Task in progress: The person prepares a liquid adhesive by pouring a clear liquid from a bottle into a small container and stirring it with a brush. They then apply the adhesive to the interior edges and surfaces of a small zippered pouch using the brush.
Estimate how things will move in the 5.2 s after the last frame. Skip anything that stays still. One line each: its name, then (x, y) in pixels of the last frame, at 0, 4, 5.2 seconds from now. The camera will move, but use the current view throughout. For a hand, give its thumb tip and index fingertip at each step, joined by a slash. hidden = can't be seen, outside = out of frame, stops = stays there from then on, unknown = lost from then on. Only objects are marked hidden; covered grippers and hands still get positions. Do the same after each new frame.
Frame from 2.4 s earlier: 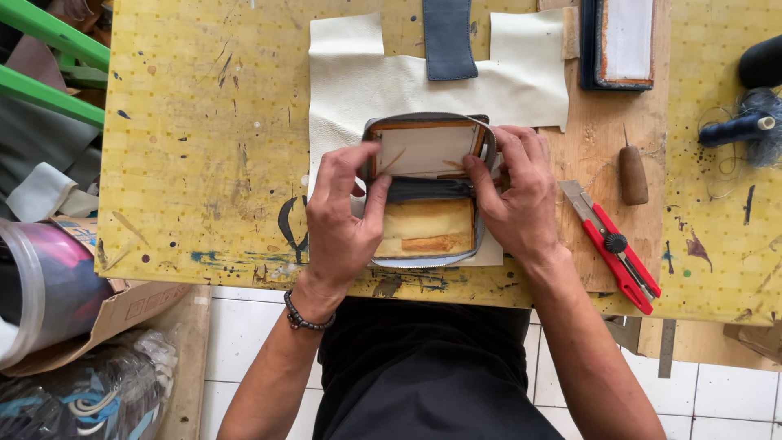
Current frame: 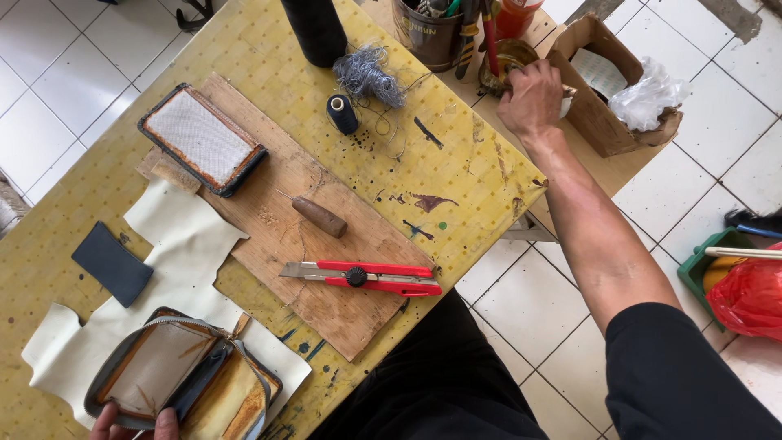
plastic bottle of amber liquid: (516, 15) hidden (11, 268)
glue can with brush: (508, 68) hidden (101, 259)
left hand: (167, 412)/(110, 410) outside outside

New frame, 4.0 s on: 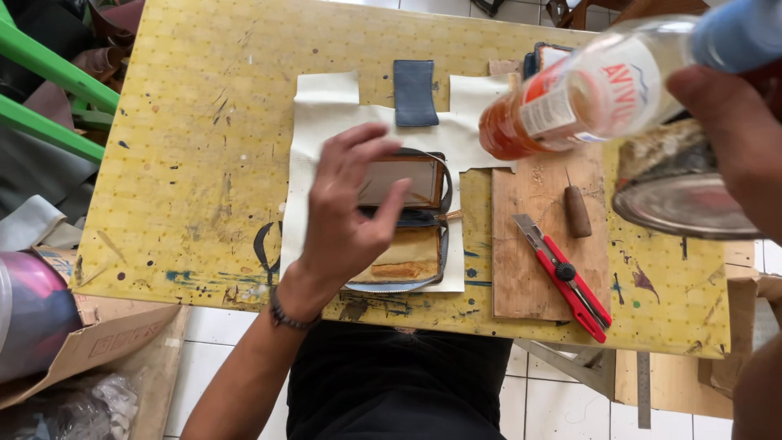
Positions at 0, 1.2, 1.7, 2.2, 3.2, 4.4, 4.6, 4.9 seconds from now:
plastic bottle of amber liquid: hidden (405, 34) (282, 34) (221, 40) (225, 35) stops
glue can with brush: hidden (490, 94) (368, 58) (331, 56) (338, 59) stops
left hand: (405, 180)/(400, 145) (435, 30)/(409, 17) (316, 25)/(279, 22) (262, 38)/(211, 21) (352, 193)/(344, 163) (348, 212)/(346, 197) (352, 190)/(345, 180) (341, 166)/(341, 158)

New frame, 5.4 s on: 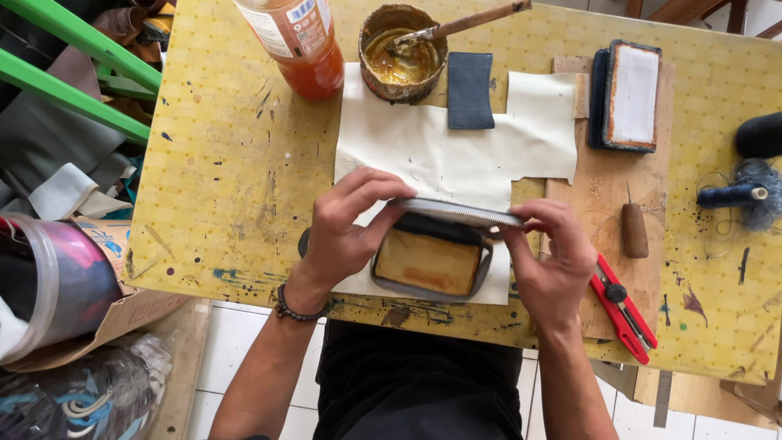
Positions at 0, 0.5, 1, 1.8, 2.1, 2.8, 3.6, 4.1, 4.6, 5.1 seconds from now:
small zippered pouch: (437, 244) (444, 220) (444, 218) (444, 218) (445, 215) (447, 225) (443, 237) (434, 242) (433, 229) (437, 225)
wooden-handled awl: (633, 229) (633, 229) (633, 229) (499, 263) (507, 260) (525, 252) (531, 276) (531, 217) (526, 210) (518, 222)
left hand: (410, 196)/(416, 193) (387, 228)/(395, 229) (418, 237)/(408, 195) (427, 244)/(421, 221) (425, 246)/(420, 219) (421, 254)/(415, 224) (419, 259)/(409, 228) (390, 203)/(388, 192) (393, 201)/(382, 173) (428, 235)/(438, 219)
right hand: (508, 214)/(515, 205) (498, 240)/(489, 250) (503, 247)/(488, 245) (496, 259)/(492, 234) (451, 268)/(452, 251) (496, 243)/(506, 226) (492, 260)/(510, 236) (496, 193)/(495, 189) (486, 202)/(490, 195) (487, 214)/(488, 205)

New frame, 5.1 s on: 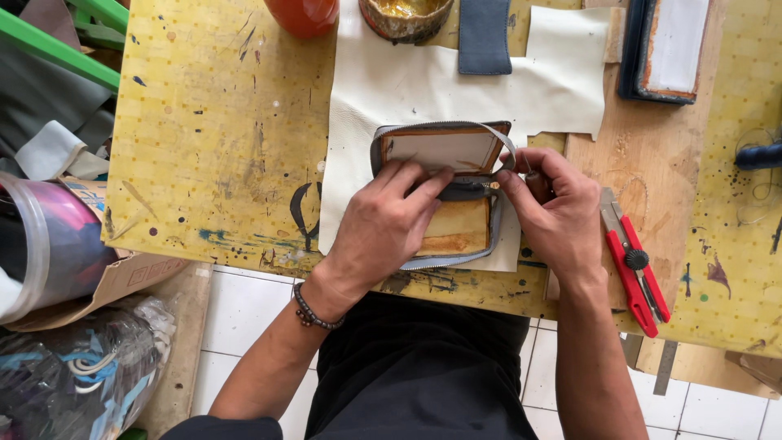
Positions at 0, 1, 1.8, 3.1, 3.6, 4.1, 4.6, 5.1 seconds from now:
small zippered pouch: (446, 189) (442, 204) (441, 191) (444, 212) (442, 217) (435, 206) (436, 209) (456, 211)
wooden-handled awl: (538, 186) hidden hidden (547, 222) (543, 230) (530, 248) (541, 241) (572, 213)
left hand: (436, 199)/(448, 182) (401, 201)/(403, 196) (388, 205)/(393, 193) (430, 166)/(437, 165) (411, 167)/(418, 170) (470, 218)/(468, 220) (468, 225)/(466, 227) (411, 226)/(410, 212)
right hand: (503, 177)/(504, 167) (450, 227)/(447, 220) (451, 238)/(443, 232) (515, 203)/(514, 196) (500, 216)/(510, 215) (484, 238)/(495, 235) (488, 220)/(503, 207) (535, 185)/(533, 185)

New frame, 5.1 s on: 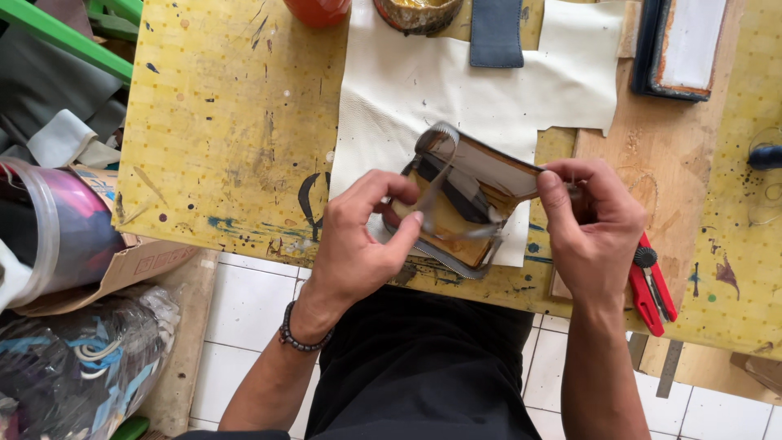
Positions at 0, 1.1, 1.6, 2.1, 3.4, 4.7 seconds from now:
small zippered pouch: (464, 198) (481, 188) (479, 188) (485, 186) (466, 176) (461, 166)
wooden-handled awl: (582, 203) (609, 173) (585, 183) (587, 188) (557, 187) (460, 200)
left hand: (419, 212)/(418, 198) (394, 203)/(384, 219) (438, 203)/(409, 185) (442, 157)/(446, 142) (403, 166)/(387, 122) (389, 182)/(402, 137)
right hand: (545, 174)/(543, 174) (563, 145)/(566, 148) (537, 164)/(548, 164) (548, 161)/(557, 160) (531, 156)/(543, 156) (416, 197)/(422, 173)

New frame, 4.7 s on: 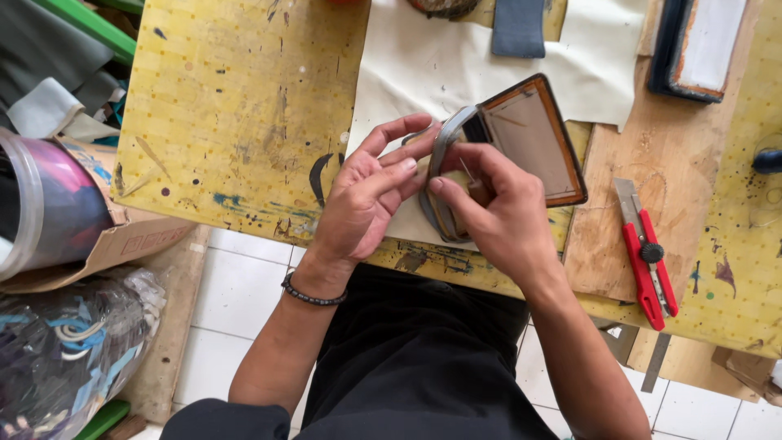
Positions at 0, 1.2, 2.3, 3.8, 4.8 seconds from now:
glue can with brush: (442, 7) (442, 7) (442, 7) (442, 7) outside
wooden-handled awl: (479, 189) (780, 159) (733, 199) stops
left hand: (414, 166)/(427, 120) (488, 233)/(497, 178) (496, 223)/(474, 165) outside outside
right hand: (437, 183)/(444, 160) (778, 169)/outside (770, 194)/outside (531, 88)/(537, 66) outside

